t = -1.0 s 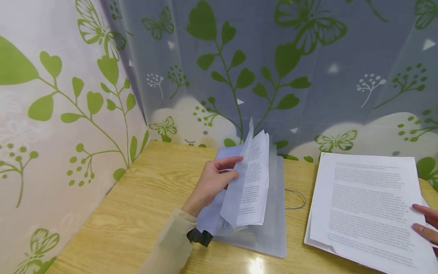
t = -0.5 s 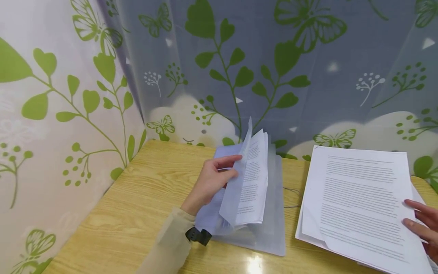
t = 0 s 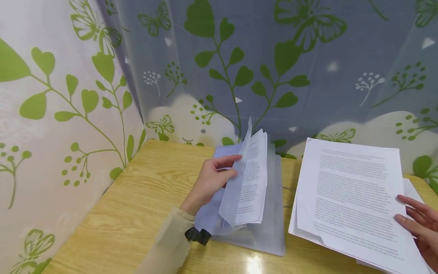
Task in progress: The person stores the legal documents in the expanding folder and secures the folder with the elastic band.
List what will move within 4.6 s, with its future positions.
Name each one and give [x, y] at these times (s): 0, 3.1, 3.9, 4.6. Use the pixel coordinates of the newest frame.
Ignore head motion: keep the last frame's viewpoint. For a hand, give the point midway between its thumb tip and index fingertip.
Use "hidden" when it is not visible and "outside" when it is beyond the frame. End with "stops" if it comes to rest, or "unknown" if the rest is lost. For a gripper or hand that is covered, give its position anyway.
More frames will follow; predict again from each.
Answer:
stack of printed documents: [352, 196] hidden [301, 188] [297, 189]

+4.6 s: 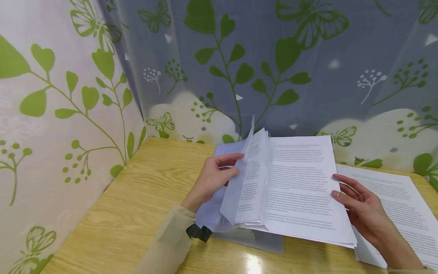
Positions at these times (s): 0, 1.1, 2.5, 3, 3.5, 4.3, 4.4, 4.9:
stack of printed documents: [298, 187] [292, 190] [286, 190] [284, 190] stops
right hand: [328, 182] [316, 179] [307, 176] [305, 178] [303, 178] [298, 178] stops

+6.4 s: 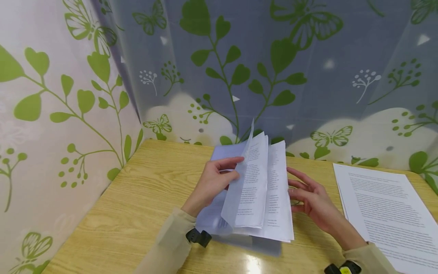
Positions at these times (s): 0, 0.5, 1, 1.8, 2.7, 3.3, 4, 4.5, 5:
right hand: [283, 175] [280, 176] [277, 175] [274, 176] [268, 177] [270, 180] [270, 181] [278, 183] [288, 186]

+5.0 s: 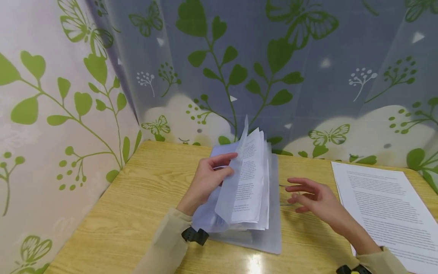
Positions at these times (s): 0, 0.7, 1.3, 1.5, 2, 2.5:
right hand: [286, 185] [303, 187] [322, 186] [328, 188] [339, 192] [354, 194]

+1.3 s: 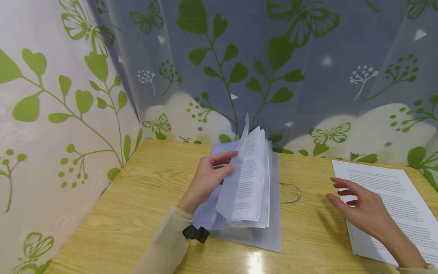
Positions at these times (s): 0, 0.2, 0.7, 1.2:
right hand: [323, 185] [328, 186] [340, 190] [355, 192]

